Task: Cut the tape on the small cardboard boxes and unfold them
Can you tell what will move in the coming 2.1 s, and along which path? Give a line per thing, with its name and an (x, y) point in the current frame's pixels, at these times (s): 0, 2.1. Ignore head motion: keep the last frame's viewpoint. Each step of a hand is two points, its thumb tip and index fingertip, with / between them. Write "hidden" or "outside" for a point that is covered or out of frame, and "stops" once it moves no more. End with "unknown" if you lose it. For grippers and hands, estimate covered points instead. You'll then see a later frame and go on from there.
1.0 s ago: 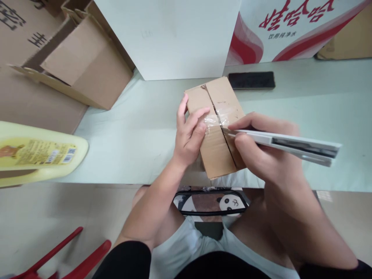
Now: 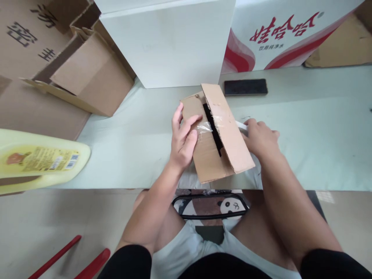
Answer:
small brown cardboard box: (215, 133) (194, 114)
white utility knife: (246, 129) (267, 138)
left hand: (195, 134)/(201, 119) (149, 118)/(161, 121)
right hand: (242, 132)/(245, 126) (221, 131)/(235, 123)

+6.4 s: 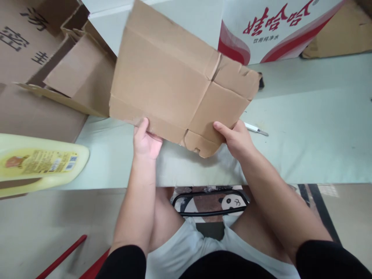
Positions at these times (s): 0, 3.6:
small brown cardboard box: (177, 84) (331, 42)
left hand: (141, 114)/(147, 111) (207, 161)/(203, 159)
right hand: (213, 122)/(214, 116) (199, 167)/(194, 172)

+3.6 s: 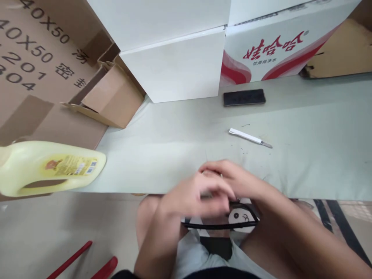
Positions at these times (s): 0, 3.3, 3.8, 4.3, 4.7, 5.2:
small brown cardboard box: (109, 97) (199, 140) (200, 148) (204, 139) (202, 137) (203, 136)
left hand: (211, 171)/(208, 169) (150, 145)/(150, 153) (154, 151)/(159, 152) (173, 149)/(185, 145) (179, 150)/(180, 145) (188, 138)/(170, 115)
right hand: (204, 176)/(200, 181) (248, 134)/(229, 125) (258, 145)/(251, 137) unknown

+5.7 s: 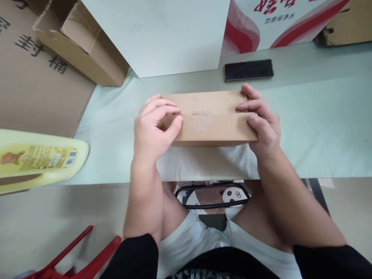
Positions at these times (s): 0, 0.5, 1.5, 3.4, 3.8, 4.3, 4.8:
small brown cardboard box: (208, 119) (203, 111) (205, 111) (222, 129) stops
white utility knife: hidden hidden hidden hidden (293, 143) (276, 141) (275, 143)
left hand: (182, 119)/(183, 113) (188, 137)/(178, 100) (177, 118)/(175, 127) (232, 154)/(226, 121) (231, 160)/(228, 127) (229, 160)/(228, 129) (229, 159)/(227, 130)
right hand: (250, 118)/(233, 112) (254, 104)/(238, 104) (240, 130)/(224, 136) unknown

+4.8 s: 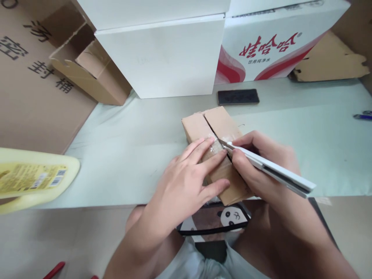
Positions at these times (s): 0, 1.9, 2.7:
small brown cardboard box: (220, 151) (226, 154) (196, 128)
white utility knife: (269, 167) hidden (244, 127)
left hand: (228, 180)/(224, 151) (225, 179)/(218, 152) (157, 137)/(153, 127)

